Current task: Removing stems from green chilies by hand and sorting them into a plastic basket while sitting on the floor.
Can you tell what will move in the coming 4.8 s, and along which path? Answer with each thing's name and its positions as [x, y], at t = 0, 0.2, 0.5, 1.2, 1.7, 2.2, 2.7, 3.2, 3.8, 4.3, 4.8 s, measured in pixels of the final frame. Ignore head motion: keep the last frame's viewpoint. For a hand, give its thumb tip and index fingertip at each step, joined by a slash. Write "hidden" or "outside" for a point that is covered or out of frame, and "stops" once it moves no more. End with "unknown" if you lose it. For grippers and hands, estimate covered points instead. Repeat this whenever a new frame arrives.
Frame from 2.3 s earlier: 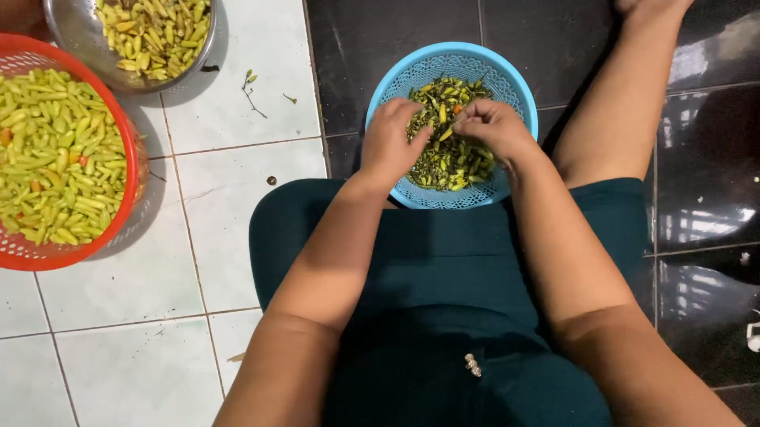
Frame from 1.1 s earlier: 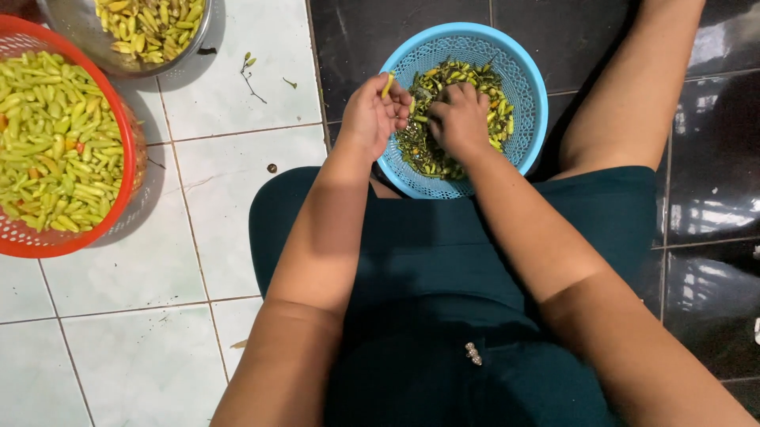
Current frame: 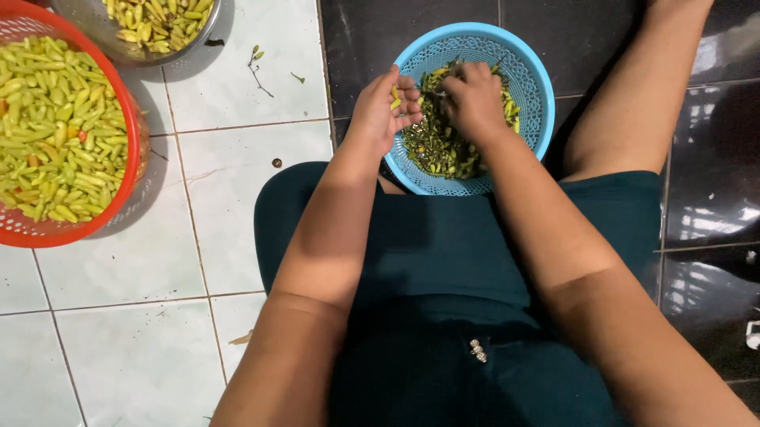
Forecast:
handful of green chilies: [397, 100] [395, 105] [401, 104] [416, 103] [415, 100] [416, 110] [426, 110] [422, 106] [415, 104] stops
green chili: hidden hidden [445, 86] [437, 113] [436, 102] hidden hidden hidden hidden hidden hidden
green chili: hidden hidden hidden hidden hidden hidden [451, 120] [447, 111] [441, 100] stops
left hand: [394, 69]/[412, 81] [394, 72]/[411, 85] [413, 76]/[421, 88] [437, 106]/[435, 106] [433, 104]/[432, 106] [426, 87]/[429, 98] [447, 111]/[441, 119] [440, 109]/[441, 106] [435, 103]/[435, 103] stops
right hand: [446, 100]/[443, 87] [424, 106]/[422, 96] [452, 95]/[452, 83] [445, 111]/[449, 107] [465, 123]/[462, 96] [477, 149]/[482, 136] [459, 127]/[457, 117] [457, 117]/[460, 116] [456, 98]/[457, 107] [457, 91]/[460, 105] [456, 92]/[457, 96]

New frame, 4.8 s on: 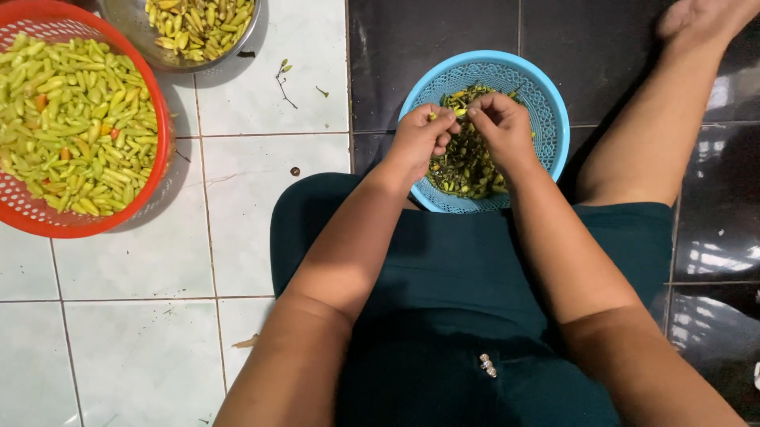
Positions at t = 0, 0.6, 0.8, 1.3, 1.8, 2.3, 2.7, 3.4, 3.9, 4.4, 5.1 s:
handful of green chilies: [432, 117] [434, 117] [435, 112] [435, 131] [428, 140] [433, 135] [430, 119] [446, 137] [440, 147] [443, 161] [444, 160]
green chili: [458, 113] [446, 103] [451, 108] hidden hidden hidden hidden hidden hidden hidden hidden
yellow-green chili: hidden hidden hidden [463, 117] [456, 116] [458, 113] [438, 111] hidden hidden hidden hidden
left hand: [451, 115]/[451, 118] [441, 105]/[439, 108] [447, 114]/[443, 108] [442, 111]/[446, 115] [449, 111]/[448, 117] [450, 109]/[444, 121] [432, 106]/[431, 102] [471, 147]/[463, 143] [451, 133]/[454, 130] [470, 144]/[466, 146] [465, 145]/[466, 156]
right hand: [471, 109]/[473, 113] [473, 124]/[478, 118] [473, 124]/[483, 121] [467, 124]/[474, 114] [468, 120]/[472, 113] [470, 109]/[479, 115] [484, 173]/[490, 163] [475, 132]/[478, 135] [481, 188]/[490, 184] [471, 144]/[478, 138] [475, 144]/[481, 139]

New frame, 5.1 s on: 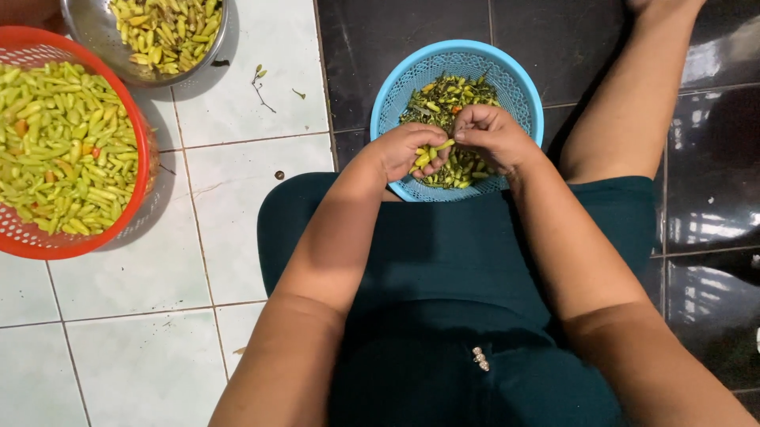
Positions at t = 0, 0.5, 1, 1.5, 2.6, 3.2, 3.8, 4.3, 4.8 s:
handful of green chilies: [425, 155] [425, 146] [415, 141] [421, 147] [419, 140] [414, 127] [421, 130] [415, 126] [418, 141]
green chili: [445, 144] [441, 128] hidden hidden hidden hidden hidden hidden hidden
left hand: [444, 139]/[446, 150] [436, 125]/[438, 139] [429, 112]/[434, 125] [443, 133]/[443, 137] [437, 125]/[435, 125] [428, 125]/[425, 116] [439, 136]/[440, 132] [426, 116]/[429, 116] [434, 126]/[437, 127]
right hand: [454, 137]/[459, 132] [463, 107]/[468, 107] [461, 167]/[468, 163] [458, 152]/[462, 148] [464, 157]/[469, 148] [456, 144]/[464, 138] [453, 141]/[458, 141] [480, 149]/[483, 143] [484, 144]/[487, 145]

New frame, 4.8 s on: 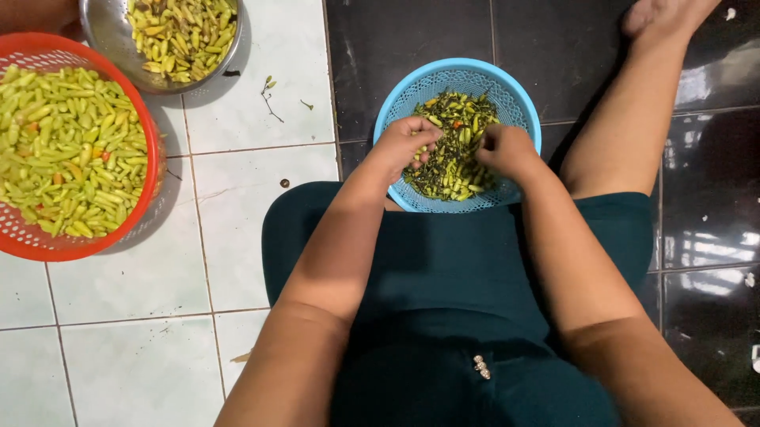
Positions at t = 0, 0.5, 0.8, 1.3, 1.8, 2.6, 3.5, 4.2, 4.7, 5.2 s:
handful of green chilies: [420, 148] [430, 145] [428, 146] [425, 147] [430, 147] [302, 111] hidden hidden hidden hidden
handful of green chilies: hidden hidden hidden hidden hidden hidden hidden hidden [437, 144] [429, 129]
left hand: [436, 133]/[439, 135] [448, 150]/[446, 152] [444, 152]/[440, 155] [434, 131]/[443, 131] [449, 142]/[443, 145] [304, 92]/[307, 98] [405, 122]/[408, 116] [465, 158]/[459, 166] [437, 144]/[441, 145] [449, 126]/[447, 128]
right hand: [484, 152]/[487, 153] [459, 141]/[464, 142] [473, 131]/[482, 133] [468, 143]/[469, 144] [461, 136]/[465, 136] [468, 144]/[476, 145] [432, 105]/[432, 101] [471, 150]/[478, 152] [476, 131]/[493, 121] [455, 135]/[462, 131]

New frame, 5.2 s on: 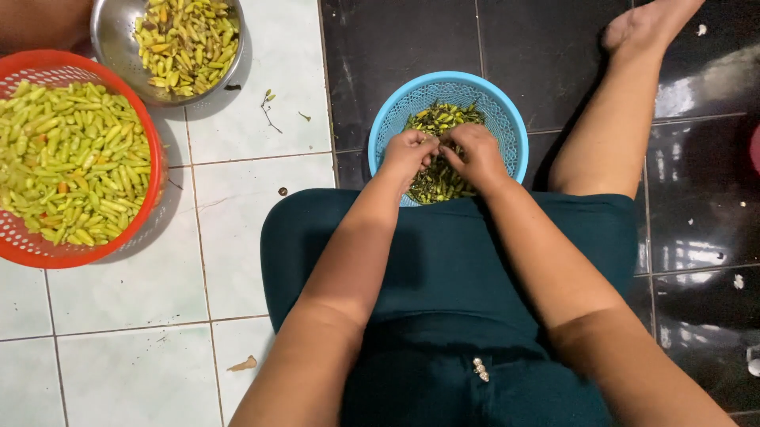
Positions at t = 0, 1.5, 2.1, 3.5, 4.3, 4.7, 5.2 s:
blue plastic basket: [448, 142] [448, 142] [448, 142] [447, 119] [463, 118] [453, 108] [453, 119]
handful of green chilies: [418, 144] [428, 148] [422, 144] [352, 121] [372, 110] [383, 113] [402, 136]
left hand: [436, 141]/[435, 143] [435, 149]/[432, 151] [429, 146]/[426, 149] [351, 115]/[343, 120] [380, 110]/[387, 107] [389, 112]/[398, 114] [403, 112]/[408, 112]
right hand: [442, 148]/[448, 145] [441, 148]/[445, 147] [467, 129]/[468, 123] [488, 122]/[510, 81] [591, 190]/[599, 173] [573, 104]/[572, 103] [479, 114]/[473, 108]

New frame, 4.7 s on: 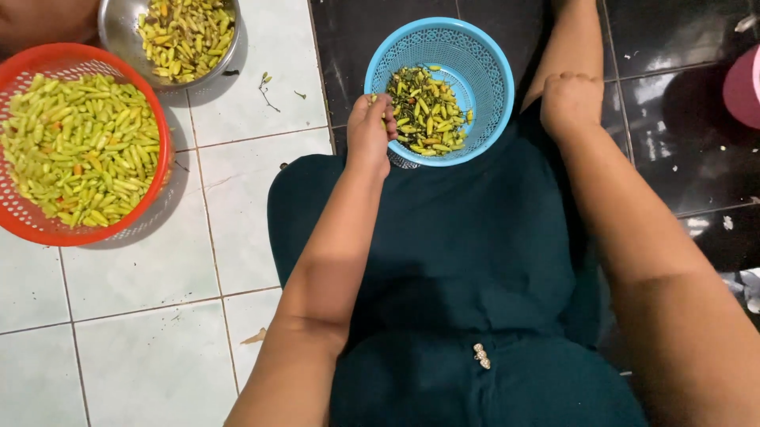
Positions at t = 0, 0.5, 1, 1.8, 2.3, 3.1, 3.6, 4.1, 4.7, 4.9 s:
handful of green chilies: [374, 100] [395, 126] [408, 131] [427, 138] [428, 145] [408, 130] [411, 128] [415, 127] [408, 120] [405, 118]
left hand: [380, 99]/[388, 101] [394, 103]/[399, 103] [417, 115]/[422, 117] [442, 141]/[436, 139] [432, 132]/[434, 138] [399, 113]/[404, 116] [431, 124]/[429, 124] [436, 121]/[431, 132] [407, 107]/[409, 108] [406, 115]/[405, 108]
right hand: [554, 89]/[554, 89] [467, 105]/[462, 101] [461, 111]/[459, 101] [444, 122]/[447, 127] [435, 128]/[444, 130] [431, 149]/[444, 142] [444, 123]/[442, 122] [438, 112]/[451, 126] [425, 133]/[432, 126] [430, 129]/[439, 121]

